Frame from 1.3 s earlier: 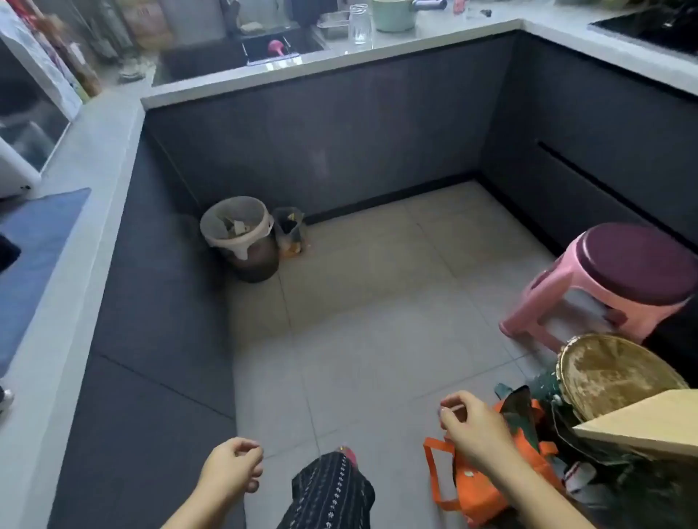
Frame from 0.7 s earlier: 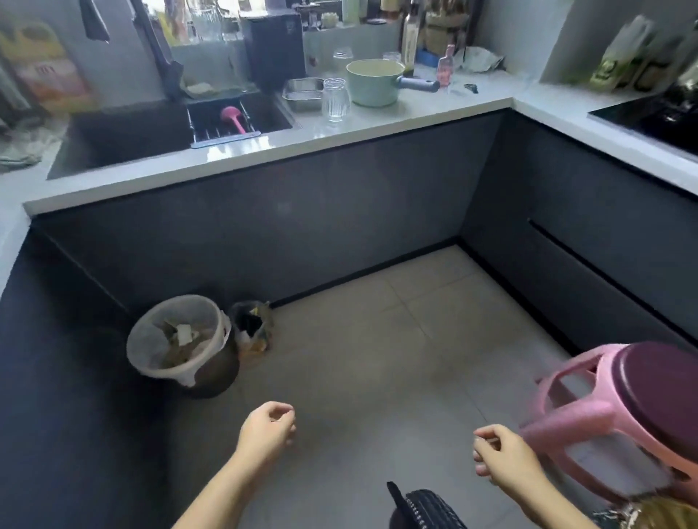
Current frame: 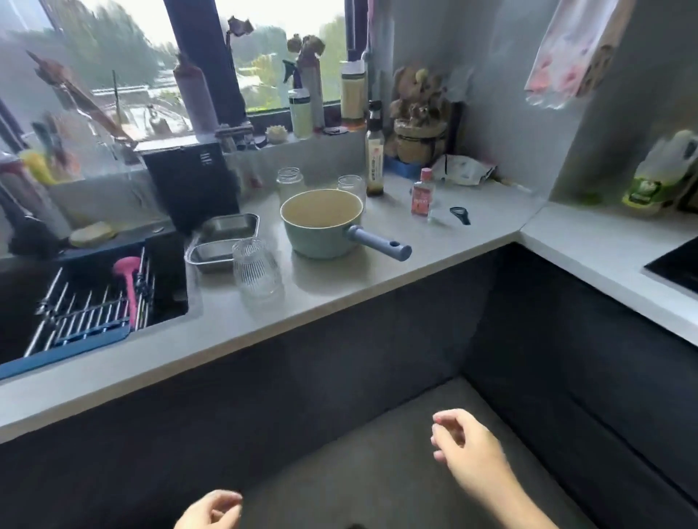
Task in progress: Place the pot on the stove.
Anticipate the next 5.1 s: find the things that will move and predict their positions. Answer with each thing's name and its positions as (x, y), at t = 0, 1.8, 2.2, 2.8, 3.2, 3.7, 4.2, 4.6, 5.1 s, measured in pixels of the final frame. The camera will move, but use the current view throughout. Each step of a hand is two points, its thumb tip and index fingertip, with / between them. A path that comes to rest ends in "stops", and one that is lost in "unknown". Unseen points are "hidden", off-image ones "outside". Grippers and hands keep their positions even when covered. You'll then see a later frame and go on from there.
mint saucepan with purple handle: (323, 222) hidden hidden outside outside outside outside outside outside

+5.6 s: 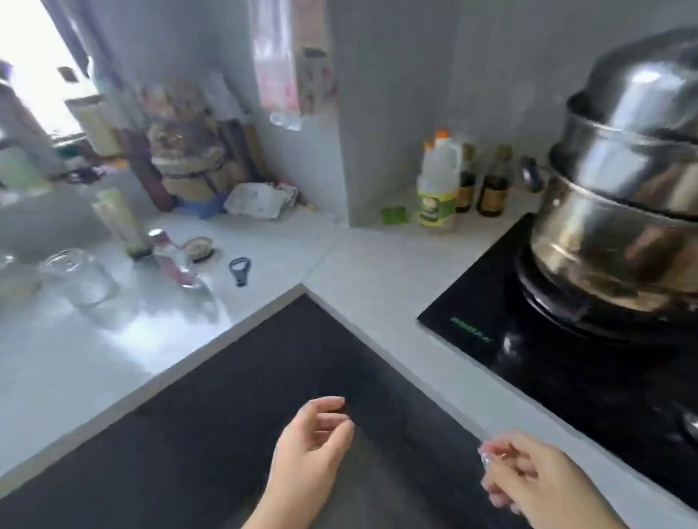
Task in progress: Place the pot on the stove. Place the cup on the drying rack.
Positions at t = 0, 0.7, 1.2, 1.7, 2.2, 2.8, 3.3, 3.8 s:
wide ribbed glass jar: (81, 277) (81, 277) (81, 277) (87, 280) outside outside outside outside
left hand: (351, 430)/(352, 409) outside outside outside outside outside outside outside
right hand: (479, 465)/(480, 474) (61, 464)/(50, 470) (84, 322)/(103, 301) (62, 306)/(108, 270) outside outside outside outside

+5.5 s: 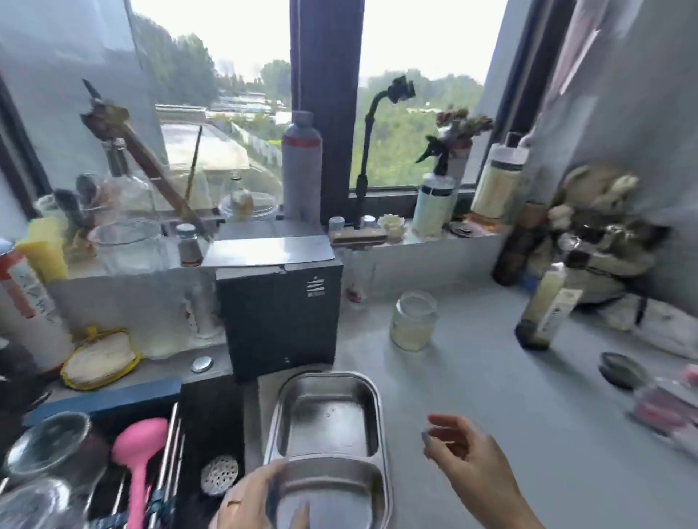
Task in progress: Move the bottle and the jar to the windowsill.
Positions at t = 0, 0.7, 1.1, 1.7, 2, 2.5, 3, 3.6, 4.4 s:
yellowish ribbed glass jar: (413, 321) (413, 321) (412, 321) (401, 356) (405, 352) stops
small pink-capped bottle: (665, 404) (690, 388) (578, 357) (413, 292) (388, 283) stops
tall black-capped oil bottle: (554, 297) (554, 297) (554, 297) (554, 297) (554, 297) (554, 297) (554, 298) outside outside
left hand: (317, 496)/(309, 446) (460, 364)/(406, 336) (442, 333)/(392, 318) (434, 359)/(375, 344) (436, 360)/(397, 331) (458, 369)/(376, 340) (440, 365)/(381, 338) (627, 446)/(633, 412) outside
right hand: (420, 442)/(419, 425) (625, 404)/(660, 400) (531, 387)/(550, 366) (405, 308)/(403, 292) (387, 297)/(387, 282) (506, 357)/(531, 349) (522, 336)/(542, 334) (670, 453)/outside outside

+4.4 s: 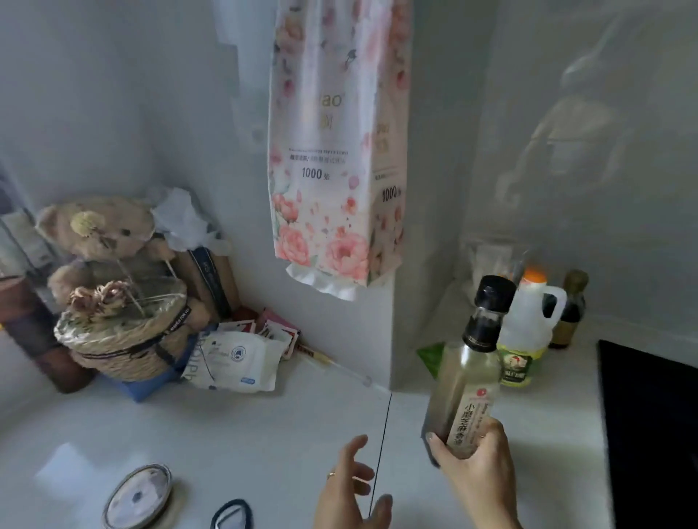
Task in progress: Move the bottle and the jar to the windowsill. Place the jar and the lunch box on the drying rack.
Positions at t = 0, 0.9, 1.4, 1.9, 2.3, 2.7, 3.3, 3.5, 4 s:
tall black-capped oil bottle: (468, 382) (431, 323) hidden hidden hidden hidden hidden hidden hidden
left hand: (391, 496)/(371, 436) (299, 494)/(286, 450) outside outside outside unknown
right hand: (427, 441)/(464, 427) (400, 397)/(444, 377) outside outside outside outside unknown

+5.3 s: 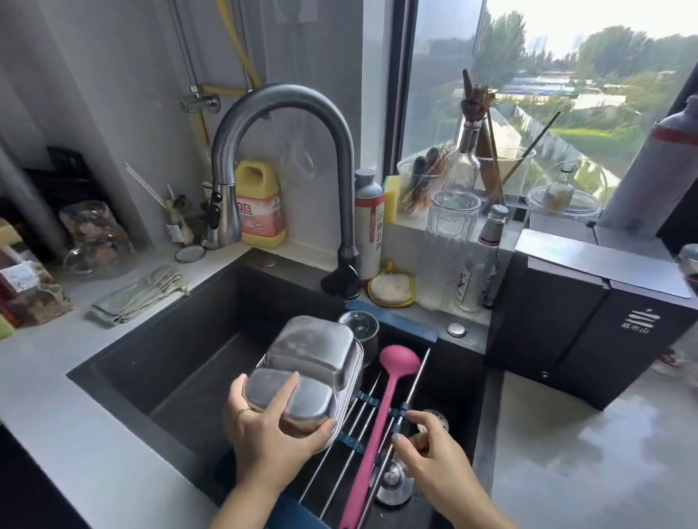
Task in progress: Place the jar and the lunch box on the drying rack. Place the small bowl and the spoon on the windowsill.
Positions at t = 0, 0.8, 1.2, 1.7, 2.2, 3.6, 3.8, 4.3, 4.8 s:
steel two-compartment lunch box: (305, 376) (334, 353) (334, 351) stops
small round gold-rimmed dish: outside outside outside outside outside outside (674, 286) (573, 210) (565, 216)
black spoon-shaped opener: hidden hidden hidden hidden hidden outside outside (625, 232) (633, 228)
left hand: (335, 429)/(300, 385) (353, 394)/(324, 346) (365, 401)/(314, 334) (460, 485)/(468, 458) outside outside outside/(672, 258) (600, 225)/(563, 192) (604, 237)/(585, 213)
right hand: (391, 430)/(400, 405) (405, 432)/(410, 413) (412, 432)/(416, 414) (564, 527)/(559, 513) outside outside outside (654, 222)/(661, 226) (657, 235)/(652, 240)

